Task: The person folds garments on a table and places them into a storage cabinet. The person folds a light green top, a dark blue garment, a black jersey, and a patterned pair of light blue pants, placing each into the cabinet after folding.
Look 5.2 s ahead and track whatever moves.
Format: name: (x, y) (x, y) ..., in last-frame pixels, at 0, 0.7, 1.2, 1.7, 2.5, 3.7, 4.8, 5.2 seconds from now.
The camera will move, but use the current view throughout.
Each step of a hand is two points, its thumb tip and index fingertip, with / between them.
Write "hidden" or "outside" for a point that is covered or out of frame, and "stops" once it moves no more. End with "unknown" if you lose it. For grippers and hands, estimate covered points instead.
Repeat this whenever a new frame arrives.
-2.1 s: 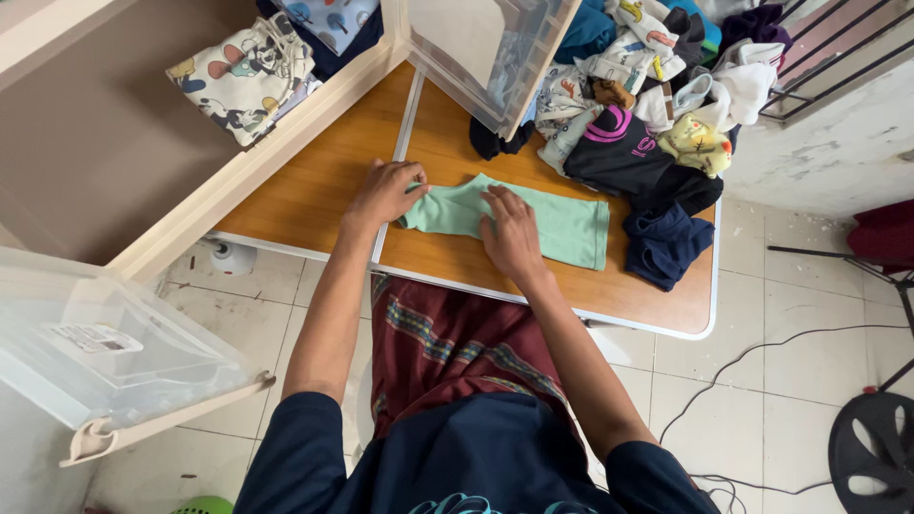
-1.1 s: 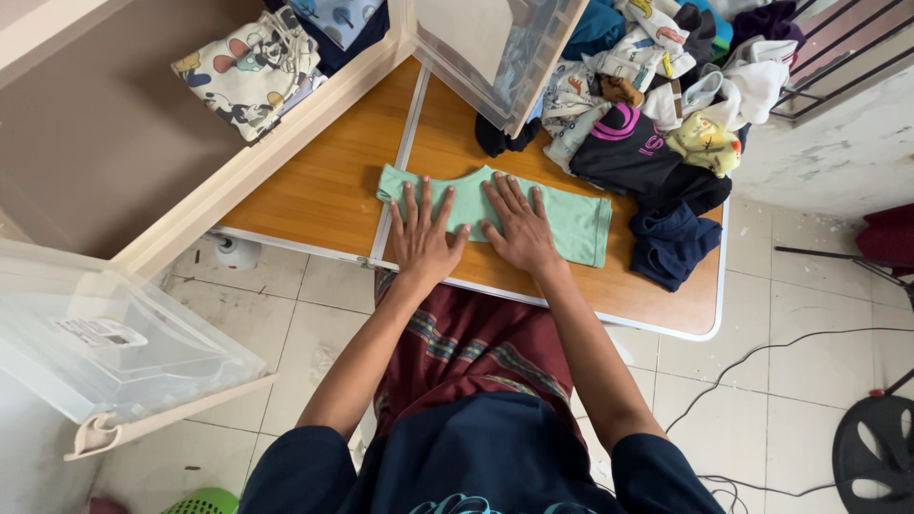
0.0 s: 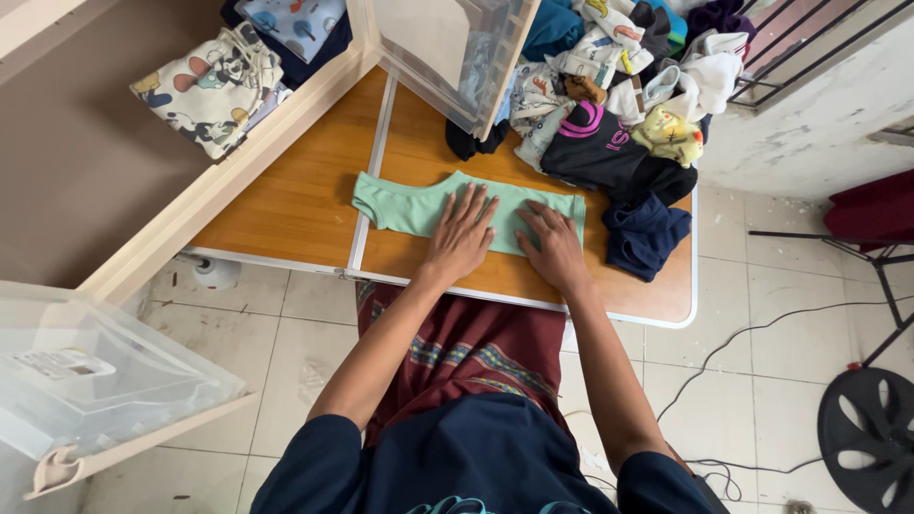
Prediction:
light green sleeveless top: (471, 213) (470, 212) (470, 213) (469, 213) (506, 219) (509, 219) (502, 231) (484, 231)
left hand: (494, 226)/(496, 194) (491, 237)/(487, 197) (429, 204)/(418, 168) (375, 189)/(353, 177) (484, 207)/(477, 183) (457, 231)/(464, 200) (447, 189)/(435, 182) (445, 184)/(439, 162)
right hand: (519, 236)/(519, 212) (516, 234)/(534, 196) (494, 227)/(518, 184) (437, 224)/(465, 187) (497, 187)/(484, 195) (503, 221)/(524, 192) (466, 243)/(498, 214) (473, 186)/(460, 155)

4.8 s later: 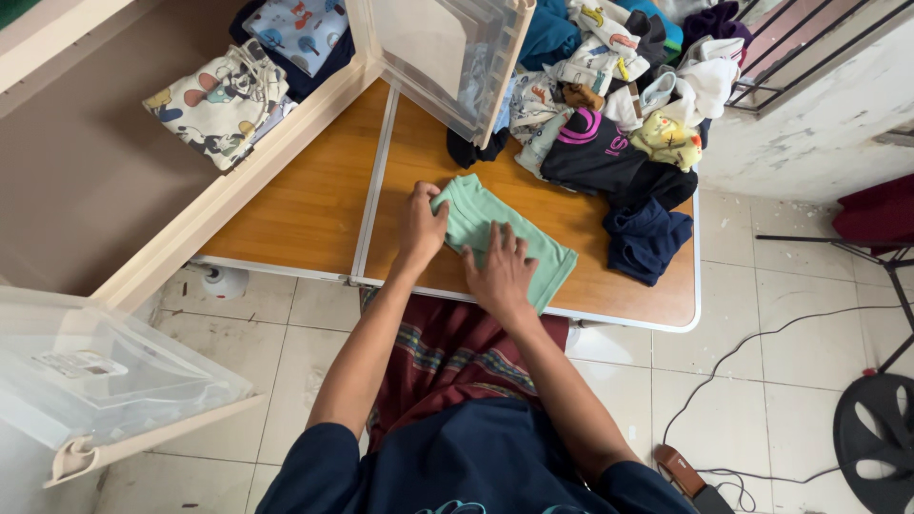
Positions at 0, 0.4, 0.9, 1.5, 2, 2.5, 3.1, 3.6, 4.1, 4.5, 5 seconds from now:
light green sleeveless top: (503, 240) (484, 241) (504, 247) (516, 254) (514, 251) (509, 254) stops
left hand: (448, 200)/(436, 193) (445, 195)/(439, 174) (483, 228)/(478, 205) (511, 287)/(520, 280) (523, 284)/(513, 286) (508, 270)/(502, 226) (512, 274)/(496, 221) (503, 256)/(476, 230) (497, 259)/(475, 246) (500, 284)/(485, 278) (492, 280)/(480, 264)
right hand: (467, 253)/(498, 223) (472, 197)/(458, 166) (502, 212)/(493, 184) (555, 270)/(544, 250) (557, 252)/(541, 233) (513, 241)/(512, 220) (521, 245)/(529, 217) (525, 251)/(542, 234) (523, 258)/(541, 241) (534, 246)/(542, 243) (534, 255)/(547, 227)

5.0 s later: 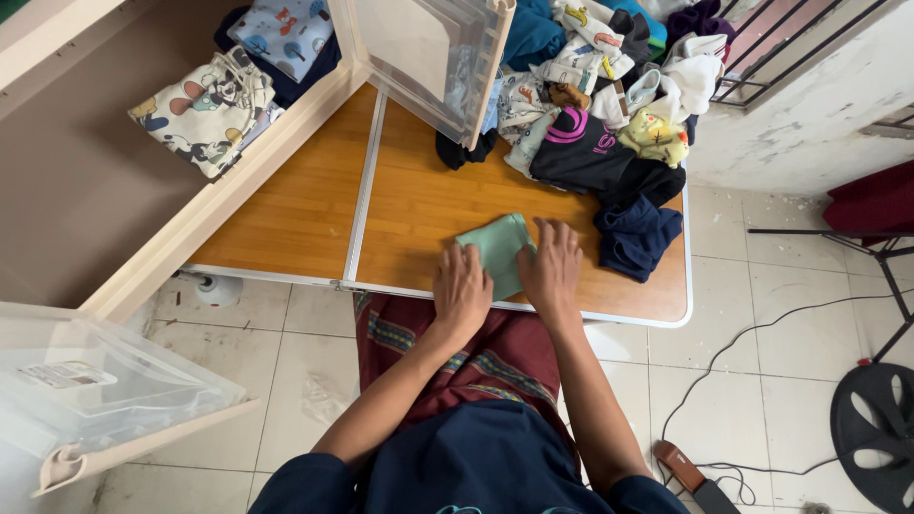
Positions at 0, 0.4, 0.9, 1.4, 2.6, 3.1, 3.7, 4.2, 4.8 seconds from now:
light green sleeveless top: (498, 254) (494, 256) (503, 255) (489, 238) (287, 82) (258, 29) (264, 12) (254, 10) (293, 4)
left hand: (485, 277)/(472, 261) (498, 277)/(479, 231) (495, 265)/(460, 231) (473, 239)/(447, 219) (267, 96)/(246, 65) (258, 43)/outside (283, 44)/(239, 0) (287, 63)/(257, 8) (365, 201)/(353, 169)
right hand: (526, 251)/(538, 223) (500, 257)/(505, 224) (518, 257)/(542, 247) (516, 240)/(520, 238) (317, 73)/(297, 46) (289, 12)/(286, 6) (303, 28)/(295, 4) (280, 28)/outside (372, 185)/(361, 164)

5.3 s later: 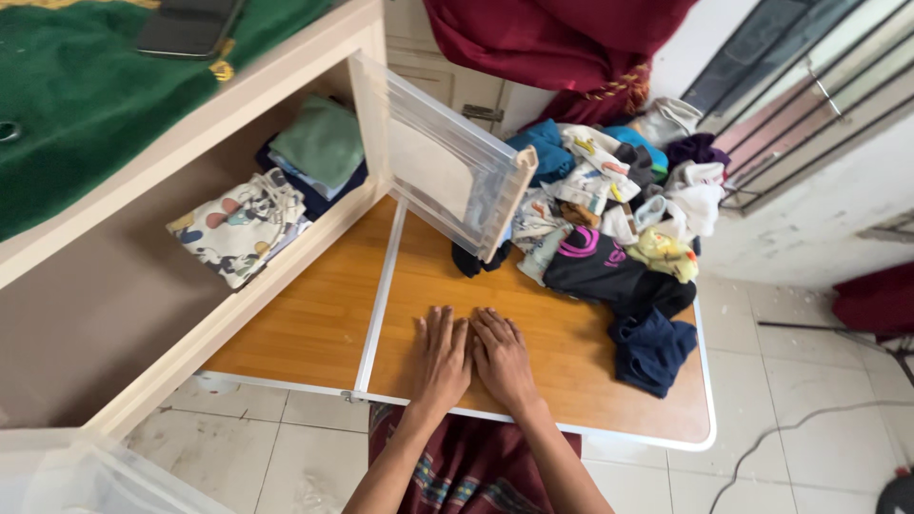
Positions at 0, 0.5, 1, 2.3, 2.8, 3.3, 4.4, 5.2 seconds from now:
navy shorts with red car print: (653, 350) (653, 350) (648, 337) (519, 341) (511, 337) (494, 329) (500, 343) (502, 343)
left hand: (466, 349)/(459, 317) (540, 376)/(546, 341) (616, 352)/(609, 313) (473, 310)/(462, 286) (505, 351)/(494, 334) (486, 386)/(473, 306) (499, 356)/(481, 308) (503, 341)/(494, 295)
right hand: (477, 340)/(475, 317) (556, 366)/(557, 344) (629, 366)/(648, 352) (596, 344)/(603, 333) (554, 353)/(578, 324) (557, 389)/(553, 379) (519, 337)/(545, 303) (523, 324)/(545, 291)

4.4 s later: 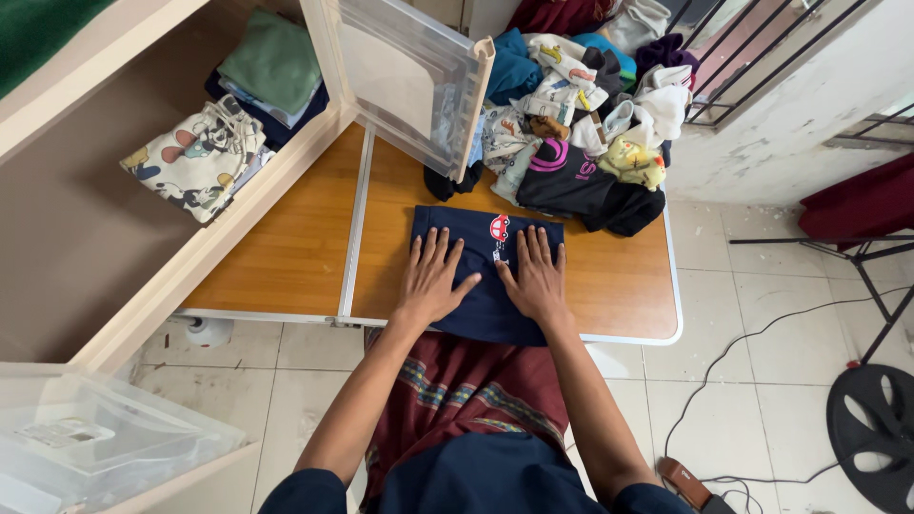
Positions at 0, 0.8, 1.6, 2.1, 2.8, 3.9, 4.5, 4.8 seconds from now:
left hand: (480, 282)/(460, 237) (483, 268)/(472, 224) (489, 265)/(472, 221) (479, 283)/(474, 246) (480, 284)/(468, 247) (449, 325)/(448, 317) (446, 302)/(439, 292) (444, 289)/(441, 282)
right hand: (499, 264)/(523, 229) (502, 251)/(523, 218) (512, 252)/(532, 223) (483, 286)/(501, 253) (510, 290)/(515, 265) (560, 336)/(552, 315) (575, 307)/(568, 293) (539, 310)/(564, 279)

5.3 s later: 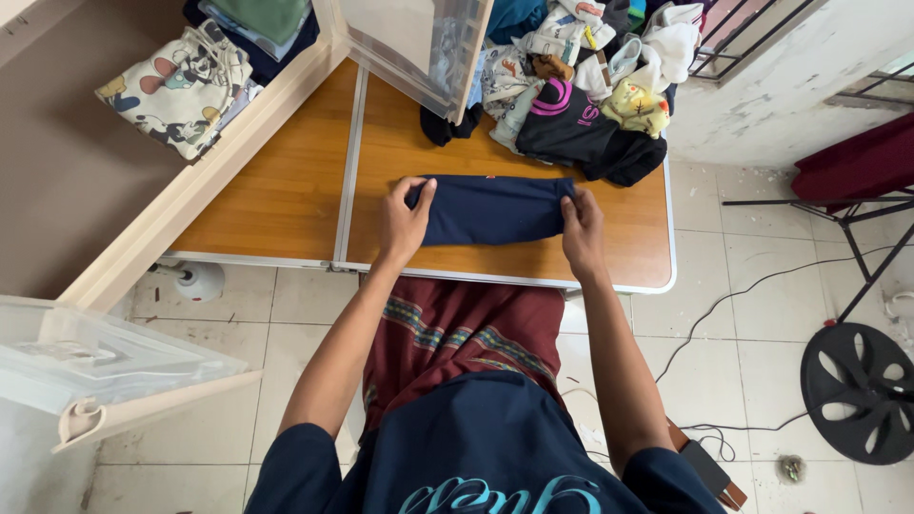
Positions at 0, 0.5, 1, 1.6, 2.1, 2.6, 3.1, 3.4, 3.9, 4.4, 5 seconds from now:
left hand: (435, 182)/(427, 184) (430, 177)/(422, 165) (429, 186)/(419, 174) (423, 180)/(416, 178) (453, 196)/(450, 176) (466, 216)/(451, 178) (466, 217)/(453, 177) (477, 215)/(463, 179) (486, 219)/(468, 176) (483, 219)/(464, 175) (494, 212)/(481, 173)
right hand: (563, 198)/(558, 194) (562, 191)/(563, 180) (553, 196)/(560, 184) (546, 203)/(559, 181) (506, 198)/(507, 176) (483, 213)/(503, 174) (519, 199)/(539, 164) (499, 197)/(514, 165) (505, 200)/(521, 167) (519, 200)/(531, 167) (539, 197)/(562, 193)

